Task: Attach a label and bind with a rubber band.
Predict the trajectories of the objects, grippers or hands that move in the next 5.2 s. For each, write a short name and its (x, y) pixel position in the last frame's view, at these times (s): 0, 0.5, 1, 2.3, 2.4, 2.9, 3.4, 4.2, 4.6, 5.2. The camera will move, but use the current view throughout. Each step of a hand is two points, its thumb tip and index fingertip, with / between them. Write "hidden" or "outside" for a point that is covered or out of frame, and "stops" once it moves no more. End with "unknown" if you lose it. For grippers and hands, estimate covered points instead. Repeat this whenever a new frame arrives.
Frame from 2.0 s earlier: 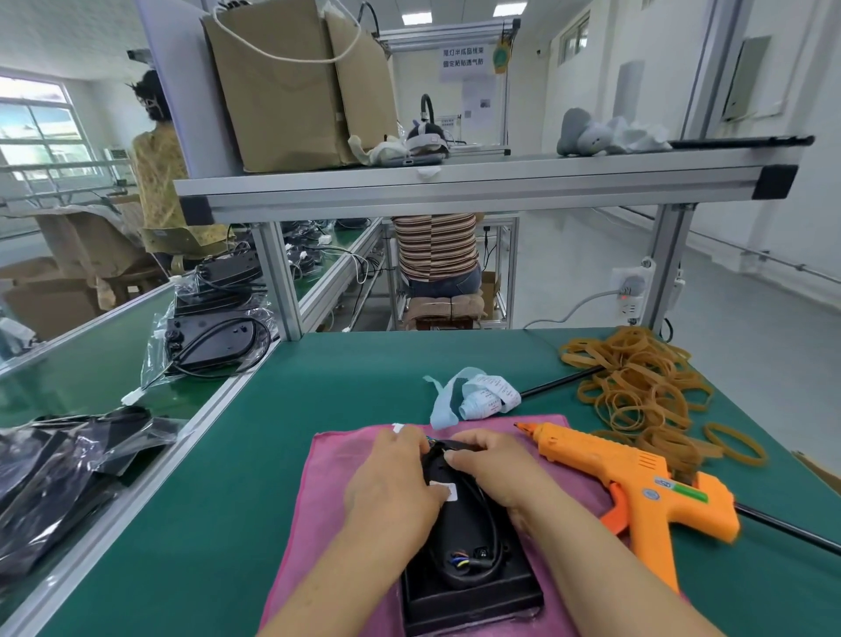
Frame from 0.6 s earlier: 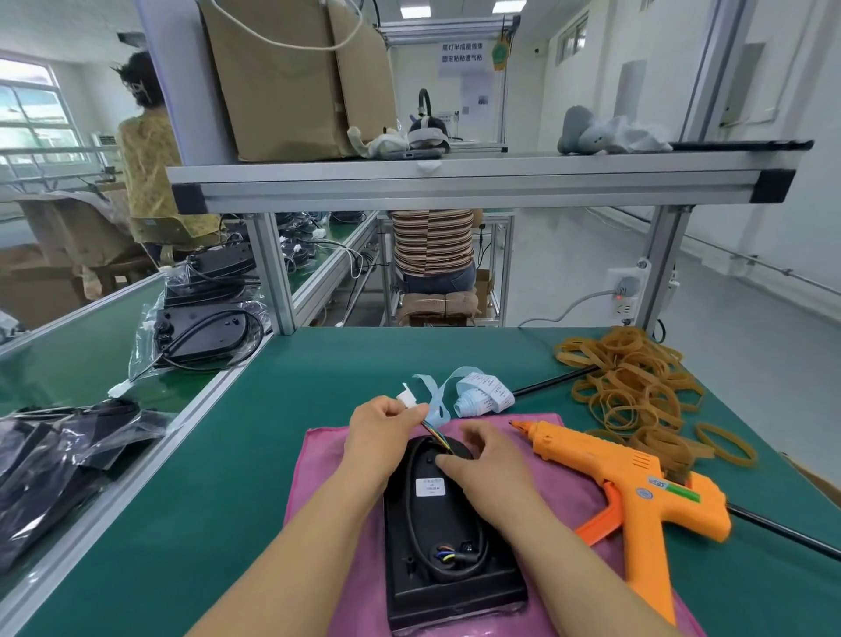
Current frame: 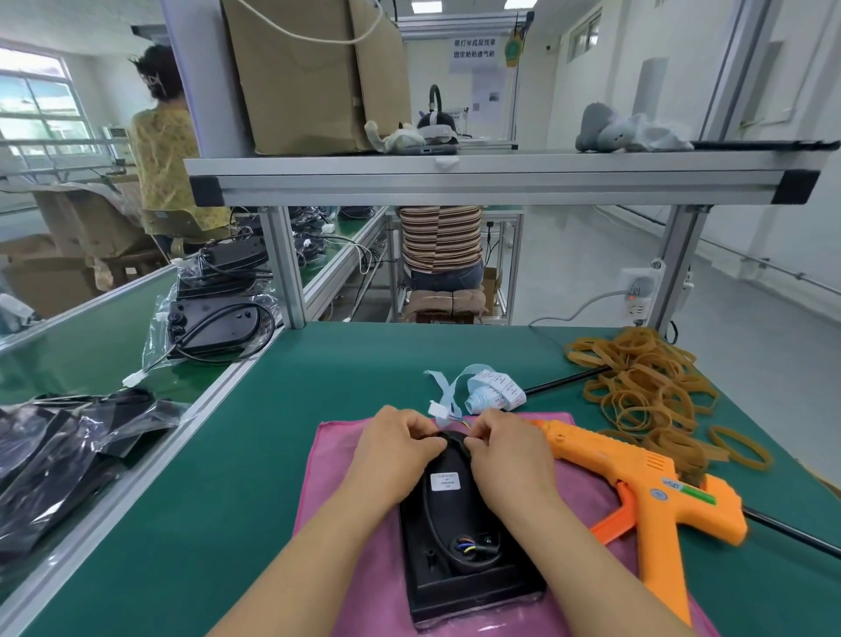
black and red lamp device with cable: (463, 525) (463, 522) (464, 521) (458, 511) (458, 510) (457, 512) (457, 512) (457, 499) (459, 459) (468, 469)
tan rubber band: hidden hidden hidden hidden hidden (535, 375) (431, 422) (354, 433) (372, 384) (419, 416)
left hand: (444, 440)/(439, 447) (432, 433)/(440, 436) (421, 438)/(445, 428) (429, 435)/(452, 442) (430, 435)/(453, 441) (416, 368)/(432, 366) (425, 430)/(455, 421) (366, 410)/(370, 429) (408, 392)/(416, 368) (447, 441)/(448, 389)
right hand: (470, 430)/(471, 436) (459, 438)/(459, 379) (461, 444)/(451, 390) (618, 420)/(602, 419) (617, 421)/(608, 421) (546, 346)/(531, 351) (444, 395)/(423, 381) (447, 464)/(445, 450) (453, 437)/(454, 387) (463, 389)/(464, 341)

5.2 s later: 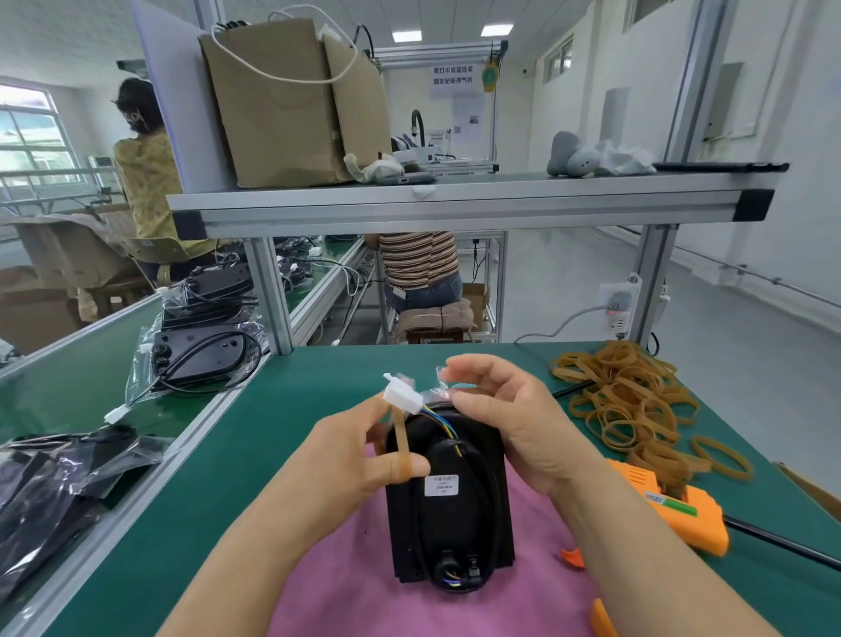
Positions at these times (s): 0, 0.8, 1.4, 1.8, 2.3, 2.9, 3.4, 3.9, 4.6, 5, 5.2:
black and red lamp device with cable: (448, 496) (440, 485) (442, 492) (447, 493) (447, 489) (448, 486) (446, 487) (419, 504) (427, 503) (419, 508) (425, 502)
tan rubber band: (401, 444) (403, 427) (415, 431) (416, 437) (410, 437) (406, 429) (427, 433) (418, 411) (410, 407) (431, 428) (441, 439)
left hand: (429, 468)/(429, 415) (431, 462)/(422, 380) (428, 463)/(433, 397) (435, 471)/(435, 385) (434, 477)/(435, 385) (435, 471)/(430, 387) (451, 458)/(441, 418) (424, 451)/(420, 440) (432, 461)/(427, 441) (439, 463)/(455, 450) (445, 459)/(456, 439)
right hand: (444, 415)/(444, 366) (521, 359)/(520, 369) (427, 404)/(451, 414) (453, 376)/(473, 342) (439, 399)/(443, 391) (445, 424)/(446, 373) (434, 434)/(440, 393) (396, 416)/(419, 421) (398, 435)/(389, 392) (406, 406)/(382, 417) (392, 396)/(370, 411)

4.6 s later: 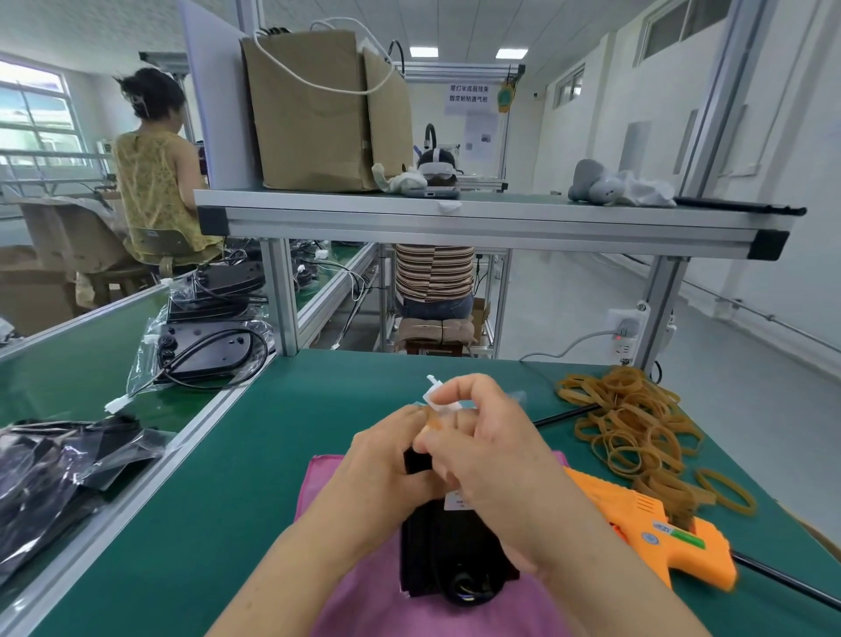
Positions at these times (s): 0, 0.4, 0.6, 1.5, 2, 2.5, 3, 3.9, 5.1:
black and red lamp device with cable: (453, 519) (455, 524) (463, 519) (480, 512) (480, 513) (480, 517) (469, 513) (466, 474) (466, 498)
tan rubber band: (434, 420) (457, 444) (469, 455) (515, 502) (523, 484) (516, 489) (494, 486) (474, 401) (469, 416)
left hand: (449, 476)/(447, 455) (462, 478)/(480, 466) (467, 475)/(479, 456) (463, 479)/(478, 419) (462, 478)/(475, 421) (466, 480)/(482, 419) (451, 476)/(467, 426) (412, 423)/(422, 398) (436, 461)/(451, 427)
right hand: (423, 447)/(417, 404) (440, 420)/(417, 429) (429, 409)/(410, 423) (547, 477)/(542, 440) (543, 450)/(535, 412) (532, 461)/(530, 447) (457, 501)/(465, 409) (497, 440)/(474, 390) (481, 418)/(450, 426)

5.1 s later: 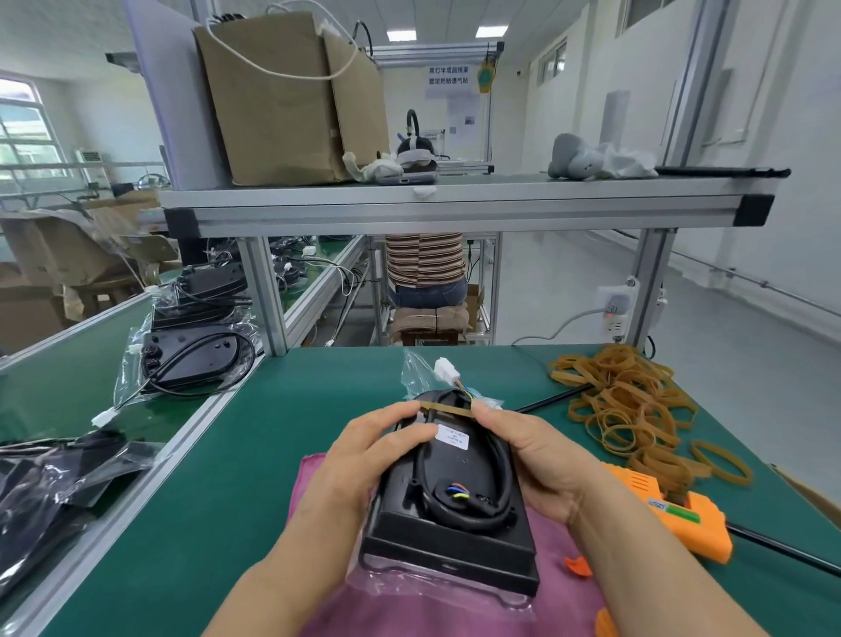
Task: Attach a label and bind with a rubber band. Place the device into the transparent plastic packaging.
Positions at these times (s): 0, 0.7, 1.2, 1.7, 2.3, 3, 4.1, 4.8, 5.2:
black and red lamp device with cable: (451, 493) (431, 470) (431, 530) (429, 531) (429, 531) (428, 537) (432, 499) (461, 506) (456, 497)
tan rubber band: (447, 408) (432, 566) (431, 584) (429, 583) (429, 583) (430, 582) (444, 588) (462, 593) (459, 586)
tan rubber band: hidden hidden hidden hidden (402, 462) (354, 443) (379, 435) (419, 445) (465, 430)
left hand: (421, 456)/(435, 420) (395, 424)/(376, 469) (403, 468)/(397, 505) (373, 426)/(370, 462) (382, 383)/(418, 417) (344, 453)/(366, 421) (411, 474)/(410, 382) (444, 471)/(454, 429) (433, 456)/(463, 409)
right hand: (466, 408)/(436, 418) (469, 443)/(442, 447) (540, 401)/(538, 393) (577, 398)/(562, 396) (413, 413)/(394, 407) (434, 455)/(449, 469) (432, 451)/(445, 419) (437, 404)/(411, 422) (515, 397)/(508, 411)

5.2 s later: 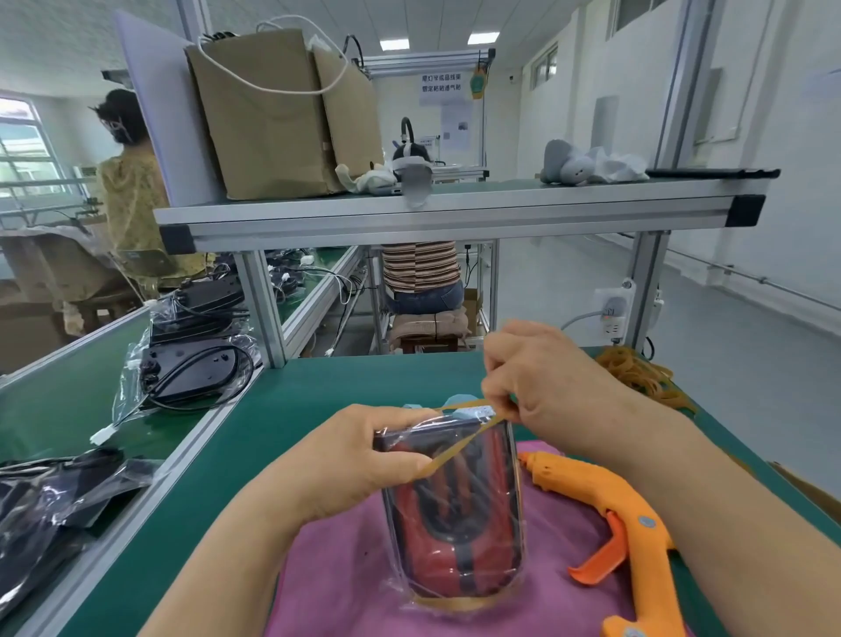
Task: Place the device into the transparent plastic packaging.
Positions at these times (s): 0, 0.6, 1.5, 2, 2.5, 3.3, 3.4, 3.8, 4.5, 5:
black and red lamp device with cable: (453, 510) (485, 528) (470, 534) (435, 532) (444, 515) (443, 492) (438, 491) (412, 488) (433, 490) (375, 488)
tan rubber band: (456, 603) (490, 620) (484, 633) (475, 628) (473, 604) (442, 571) (447, 573) (434, 585) (455, 582) (457, 547)
tan rubber band: (463, 440) (501, 488) (483, 482) (428, 481) (429, 453) (442, 419) (446, 421) (427, 434) (426, 439) (433, 512)
left hand: (431, 468)/(460, 419) (462, 486)/(495, 441) (449, 482)/(462, 434) (396, 507)/(405, 453) (376, 464)/(388, 458) (393, 425)/(389, 395) (406, 432)/(404, 407) (409, 454)/(409, 459) (382, 444)/(387, 438) (339, 426)/(381, 473)
right hand: (512, 405)/(504, 420) (538, 448)/(536, 456) (552, 467)/(519, 475) (481, 456)/(461, 447) (444, 476)/(445, 434) (458, 445)/(447, 423) (442, 450)/(446, 410) (391, 464)/(428, 392) (422, 460)/(428, 408) (425, 529)/(408, 457)

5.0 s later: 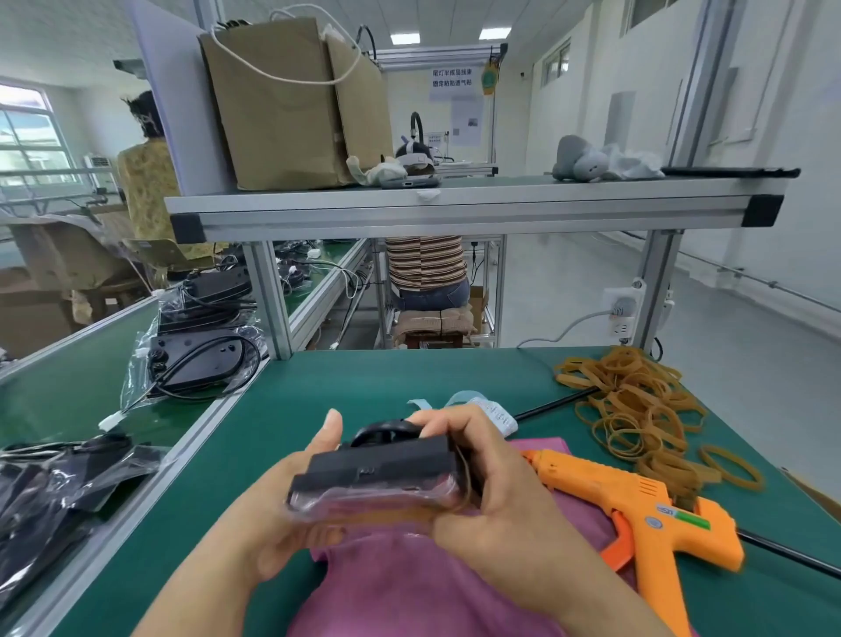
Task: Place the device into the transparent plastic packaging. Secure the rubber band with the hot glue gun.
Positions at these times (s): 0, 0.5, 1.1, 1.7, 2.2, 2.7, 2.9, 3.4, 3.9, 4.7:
black and red lamp device with cable: (384, 479) (452, 425) (435, 539) (451, 546) (447, 535) hidden hidden hidden hidden hidden
tan rubber band: (466, 533) (467, 489) (468, 477) (471, 481) (450, 469) hidden hidden hidden hidden hidden
tan rubber band: (440, 506) (442, 439) (447, 505) (451, 555) (452, 543) hidden hidden hidden hidden hidden
orange hot glue gun: (649, 511) (649, 511) (649, 511) (649, 518) (661, 485) hidden hidden hidden hidden hidden
pink cloth: (420, 580) (455, 565) (517, 577) stops
left hand: (347, 418)/(387, 466) (402, 541)/(400, 566) (300, 558)/(312, 576) (426, 505)/(434, 493) (406, 510)/(415, 489) unknown
right hand: (431, 522)/(417, 450) (467, 456)/(494, 393) (470, 574)/(444, 543) (614, 544)/(679, 562) (639, 542)/(643, 549) unknown

